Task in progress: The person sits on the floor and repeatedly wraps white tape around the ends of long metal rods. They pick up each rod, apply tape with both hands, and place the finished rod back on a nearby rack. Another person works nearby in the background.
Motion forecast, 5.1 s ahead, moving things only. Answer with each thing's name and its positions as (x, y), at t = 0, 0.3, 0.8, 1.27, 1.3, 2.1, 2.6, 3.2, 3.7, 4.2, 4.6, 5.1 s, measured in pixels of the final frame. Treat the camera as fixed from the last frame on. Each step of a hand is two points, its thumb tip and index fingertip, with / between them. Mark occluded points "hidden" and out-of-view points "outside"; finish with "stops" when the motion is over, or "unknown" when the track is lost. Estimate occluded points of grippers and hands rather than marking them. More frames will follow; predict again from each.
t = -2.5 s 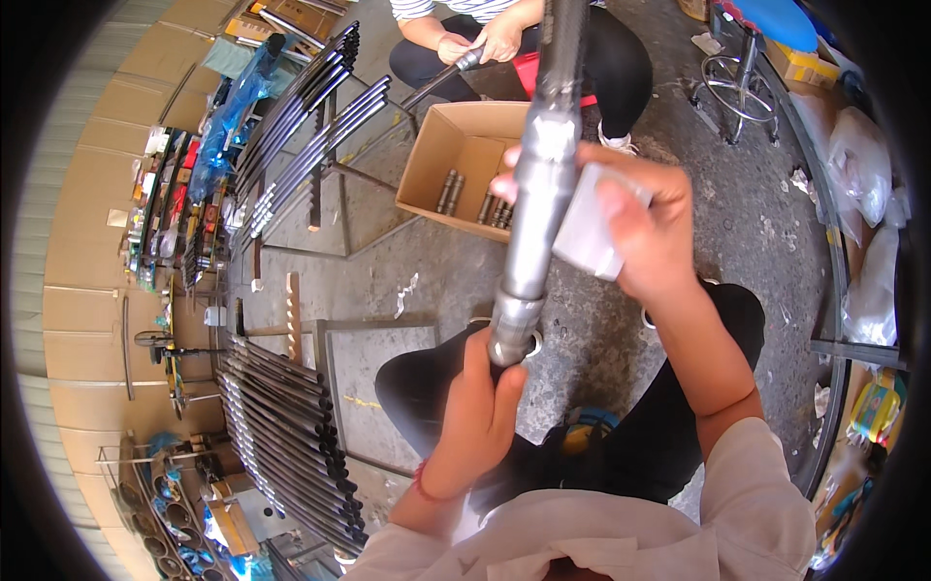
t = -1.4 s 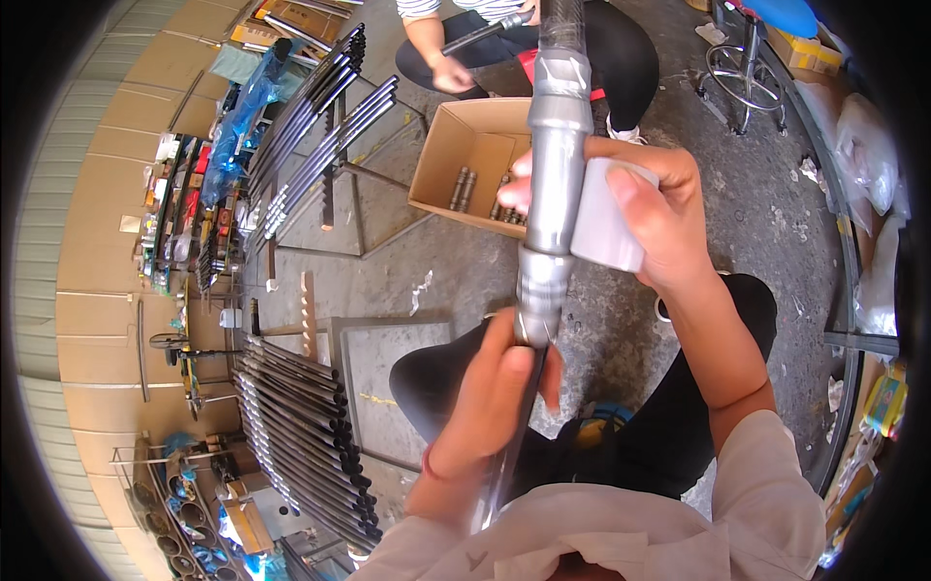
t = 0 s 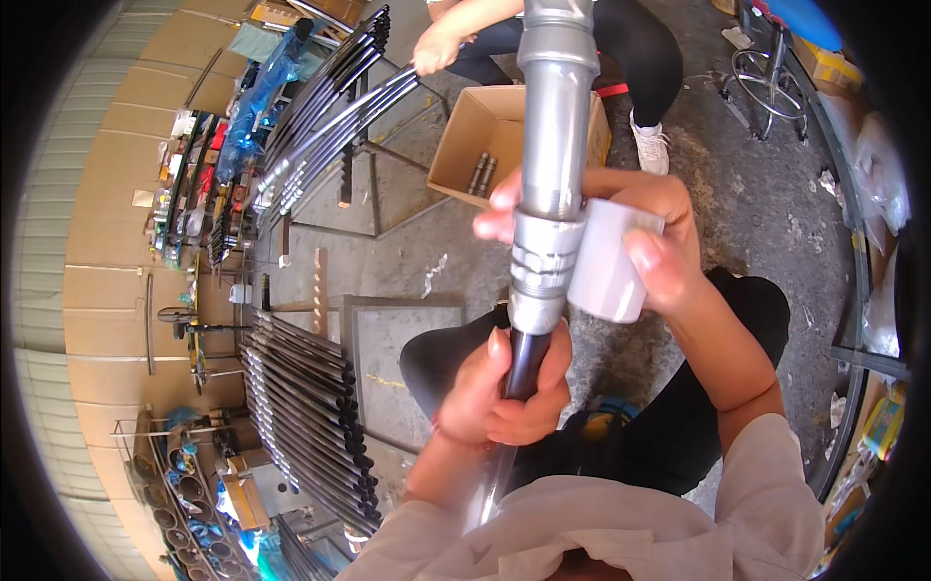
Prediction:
roll of white tape: (614, 261) (616, 235) (614, 254) (614, 283) (618, 289) (624, 282) (618, 273) (546, 336) (524, 337) (603, 263) (686, 198) (606, 249)
black rod with silver fitting: (541, 276) (547, 257) (546, 261) (549, 261) (551, 265) (560, 249) (556, 240) (503, 267) (479, 272) (522, 287) (559, 310) (425, 358)
left hand: (491, 327)/(555, 367) (533, 321)/(564, 312) (495, 319)/(556, 357) (474, 318)/(540, 384) (484, 324)/(550, 374) (479, 351)/(545, 404) (501, 351)/(546, 377) (495, 339)/(494, 281) (498, 331)/(476, 321) (538, 357)/(503, 325) (552, 418)/(525, 369) (466, 452)/(458, 446)
right hand: (617, 225)/(542, 208) (638, 203)/(550, 174) (623, 234)/(543, 205) (636, 263)/(549, 241) (634, 259)/(553, 243) (628, 256)/(556, 229) (619, 249)/(559, 227) (531, 336)/(543, 319) (504, 327)/(513, 320) (579, 227)/(577, 272) (696, 162)/(648, 168) (590, 215)/(586, 256)

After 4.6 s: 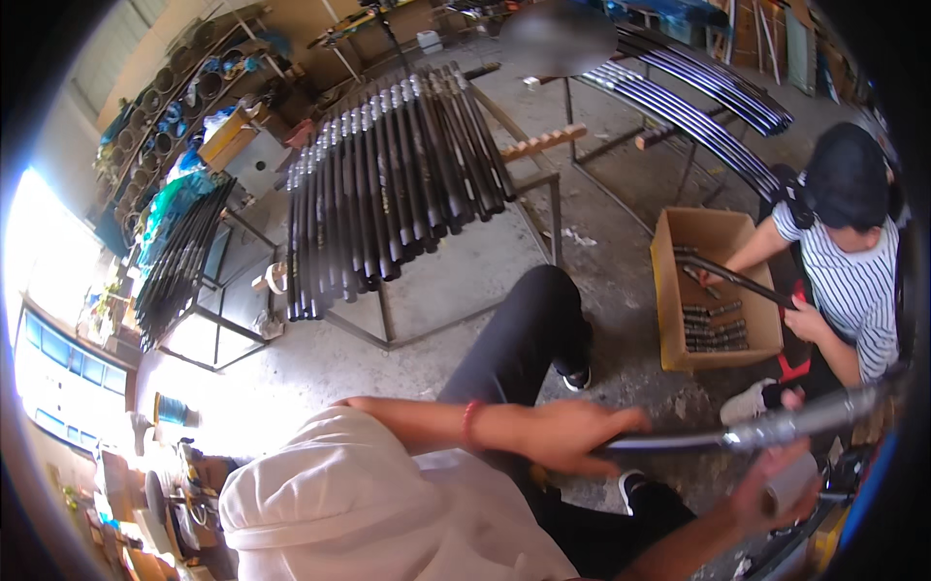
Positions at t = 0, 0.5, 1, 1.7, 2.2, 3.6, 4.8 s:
roll of white tape: (787, 485) (767, 459) (687, 434) (620, 424) (613, 416) (782, 471) (799, 420)
black rod with silver fitting: (713, 440) (620, 332) (342, 203) (292, 215) (299, 206) (316, 230) hidden
left hand: (612, 472)/(644, 428) (526, 408)/(520, 391) (356, 211)/(342, 196) (310, 207)/(303, 200) (317, 197)/(308, 196) (330, 204)/(321, 192) (763, 432)/(789, 394)
right hand: (808, 484)/(798, 454) (789, 443)/(755, 444) (712, 409)/(673, 425) (638, 395)/(613, 407) (629, 386)/(606, 402) (788, 446)/(811, 438) (809, 458)/(785, 430)

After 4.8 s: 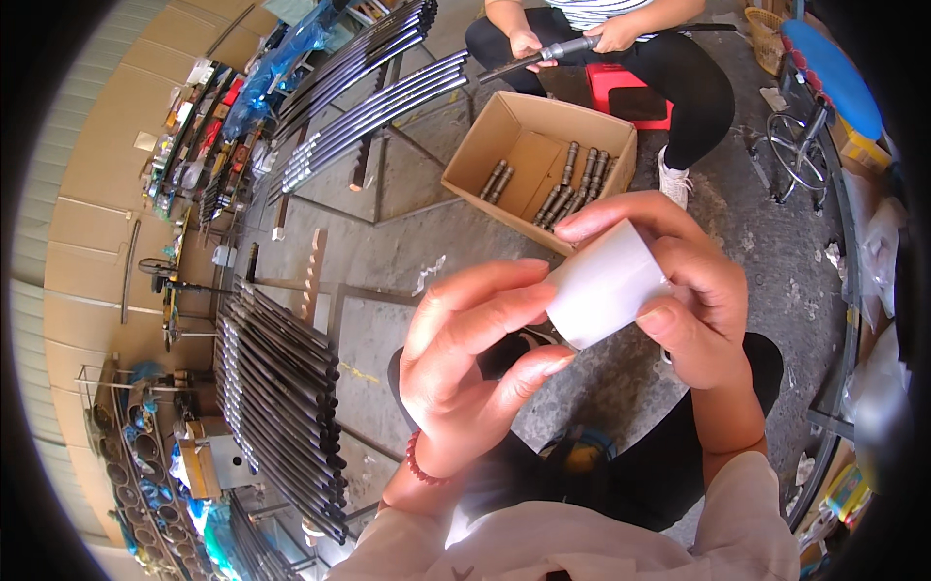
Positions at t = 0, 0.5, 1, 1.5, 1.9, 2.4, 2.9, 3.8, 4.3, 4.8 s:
roll of white tape: (604, 285) (602, 313) (604, 336) (618, 340) (626, 345) (635, 343) (626, 362) (628, 338) (618, 349) (616, 345)
left hand: (575, 352)/(542, 295) (568, 358)/(548, 349) (589, 412)/(575, 372) (586, 385)/(559, 362) (580, 426)/(546, 382) (602, 398)/(588, 380) (521, 371)/(523, 350) (539, 380)/(528, 368) (576, 371)/(570, 320) (564, 362)/(578, 336)
right hand: (654, 330)/(614, 301) (638, 348)/(627, 324) (639, 368)/(629, 343) (657, 374)/(642, 340) (674, 407)/(645, 345) (668, 412)/(653, 348) (665, 426)/(650, 359) (660, 410)/(650, 336) (613, 433)/(632, 349) (585, 419)/(628, 352)

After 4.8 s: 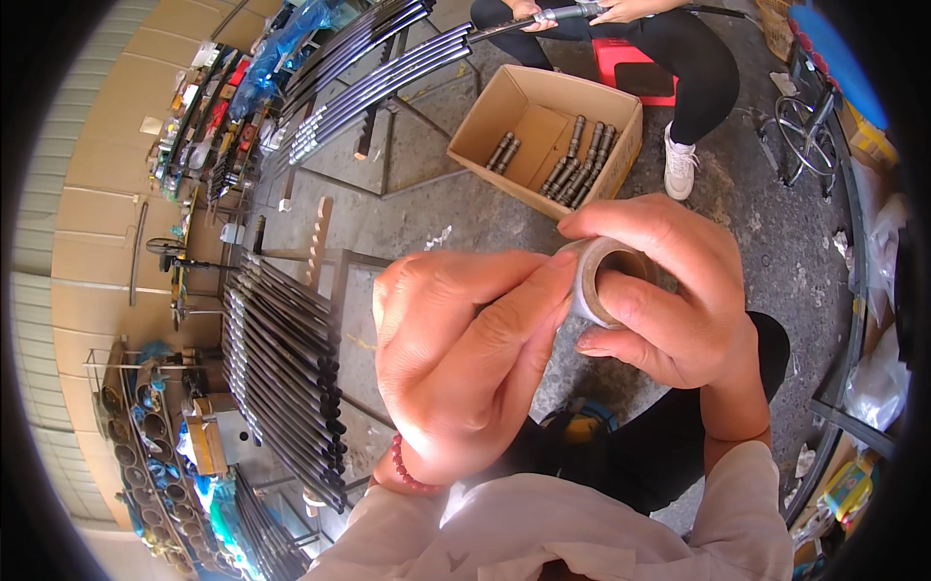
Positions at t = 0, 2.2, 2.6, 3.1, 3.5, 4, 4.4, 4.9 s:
roll of white tape: (604, 282) (571, 285) (576, 283) (526, 367) (587, 291) (602, 290) (622, 275) (618, 273)
black rod with silver fitting: hidden hidden hidden (370, 109) (370, 109) (370, 109) (370, 109) (352, 145)
left hand: (551, 300)/(561, 265) (561, 382)/(528, 306) (560, 313)/(536, 298) (505, 303)/(483, 293) (461, 251)/(453, 252) (439, 107)/(452, 107) (435, 67)/(442, 74) (391, 111)/(396, 116)
right hand: (573, 360)/(617, 293) (578, 335)/(613, 297) (543, 314)/(592, 293) (535, 401)/(552, 362) (572, 295)/(588, 295) (590, 300)/(612, 295) (606, 286)/(631, 285) (606, 283)/(629, 281)

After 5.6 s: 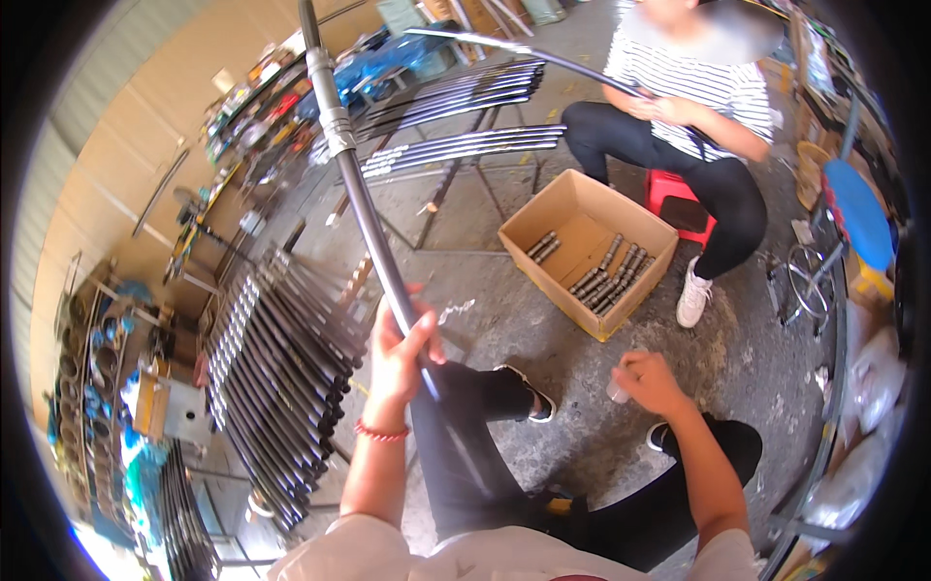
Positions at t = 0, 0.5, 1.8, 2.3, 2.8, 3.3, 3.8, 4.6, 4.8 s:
roll of white tape: (621, 388) (807, 330) (793, 343) (760, 343) (754, 347) (752, 338) (701, 390) (701, 366) (709, 355)
black rod with silver fitting: (364, 211) (552, 346) (588, 372) (635, 390) (626, 391) (617, 373) (622, 389) (624, 375) (608, 371)
left hand: (426, 308)/(416, 284) (512, 462)/(509, 449) (663, 393)/(648, 331) (644, 431)/(653, 353) (636, 433)/(645, 357) (637, 412)/(641, 330) (651, 414)/(642, 321) (640, 404)/(658, 320) (635, 392)/(647, 310)
right hand: (617, 373)/(626, 383) (837, 295)/(778, 312) (832, 325)/(758, 305) (797, 324)/(725, 318) (784, 329)/(720, 331) (777, 319)/(733, 339) (724, 371)/(707, 394) (698, 358)/(710, 367) (683, 357)/(705, 366)

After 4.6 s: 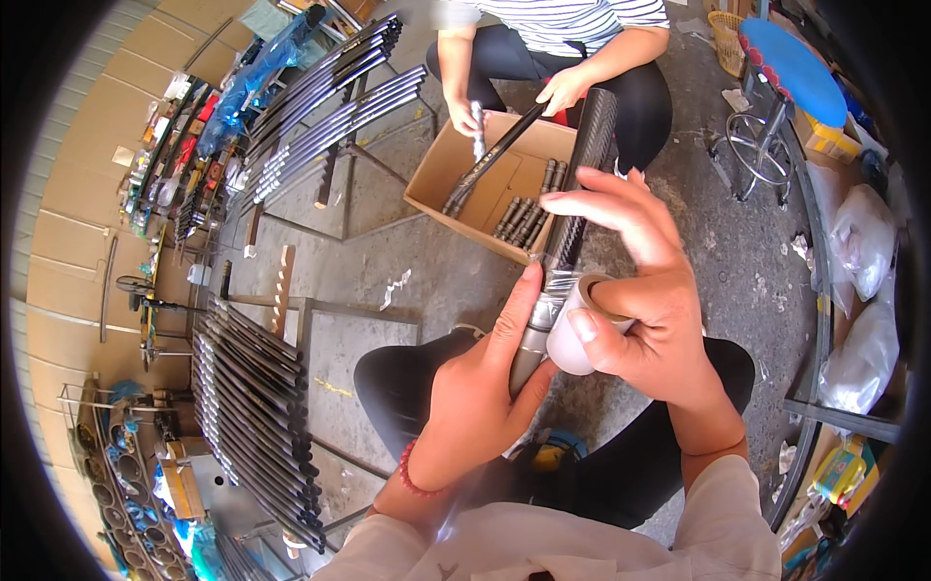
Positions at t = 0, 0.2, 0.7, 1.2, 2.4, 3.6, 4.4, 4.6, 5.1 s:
roll of white tape: (588, 324) (601, 302) (603, 322) (598, 306) (596, 340) (638, 257) (608, 254) (607, 253) (600, 250)
black rod with silver fitting: (541, 322) (528, 320) (514, 312) (511, 333) (524, 360) (549, 293) (534, 287) stops
left hand: (543, 369)/(523, 272) (534, 356)/(505, 264) (517, 350)/(487, 269) (525, 380)/(492, 271) (465, 377)/(558, 355) (496, 402)/(513, 415) (507, 392)/(491, 370) stops
right hand: (570, 322)/(610, 316) (560, 316)/(601, 316) (570, 313)/(594, 309) (570, 307)/(594, 303) (620, 322)/(529, 312) (654, 231)/(579, 209) (603, 222)/(559, 230) (600, 221)/(561, 231) (589, 215)/(553, 215)

